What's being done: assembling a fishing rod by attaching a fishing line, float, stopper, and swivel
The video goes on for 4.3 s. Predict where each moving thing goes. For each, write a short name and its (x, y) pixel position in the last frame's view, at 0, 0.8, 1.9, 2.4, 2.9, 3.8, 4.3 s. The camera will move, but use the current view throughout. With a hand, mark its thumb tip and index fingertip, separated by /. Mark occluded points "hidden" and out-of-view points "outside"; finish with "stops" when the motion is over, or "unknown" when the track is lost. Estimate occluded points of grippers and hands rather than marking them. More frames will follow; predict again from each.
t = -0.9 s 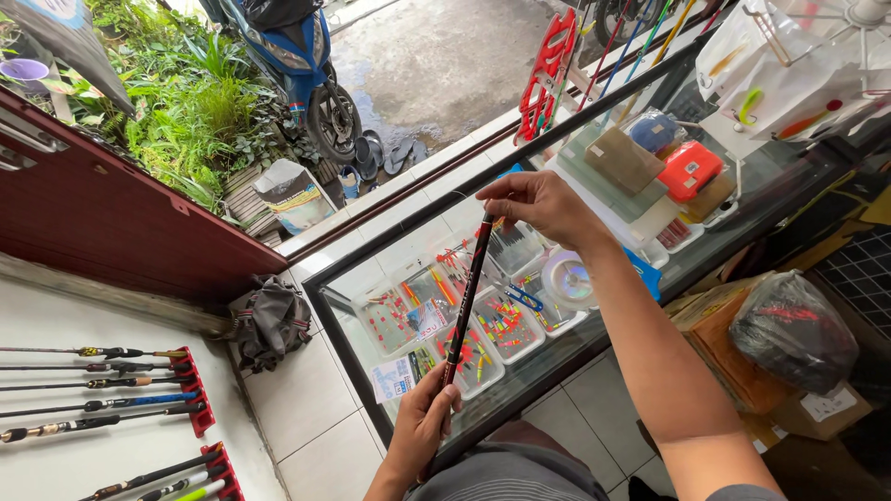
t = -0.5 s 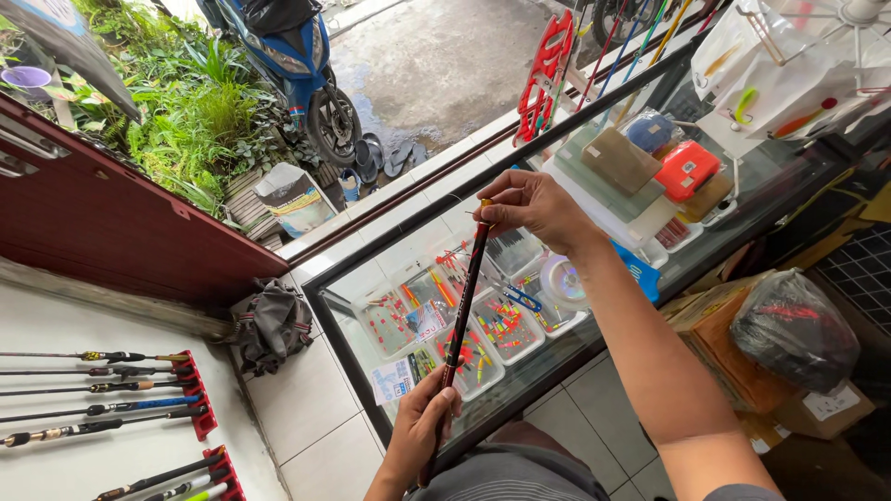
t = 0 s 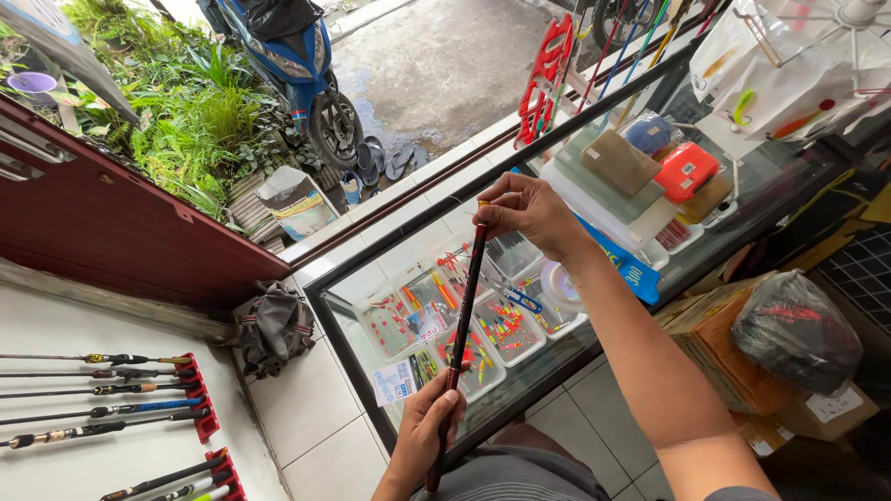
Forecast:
dark red telescopic fishing rod: (458, 345) (453, 349) (454, 356) (458, 360) (446, 340) (464, 320) (488, 327)
left hand: (452, 390)/(470, 365) (445, 394)/(471, 368) (449, 400)/(471, 375) (453, 398)/(474, 372) (440, 369)/(464, 357) (471, 346)/(474, 338) (447, 321)/(434, 328)
right hand: (480, 213)/(483, 204) (479, 212)/(473, 204) (477, 223)/(472, 214) (477, 237)/(479, 224) (512, 258)/(509, 239) (476, 331)/(470, 316) (480, 419)/(477, 409)

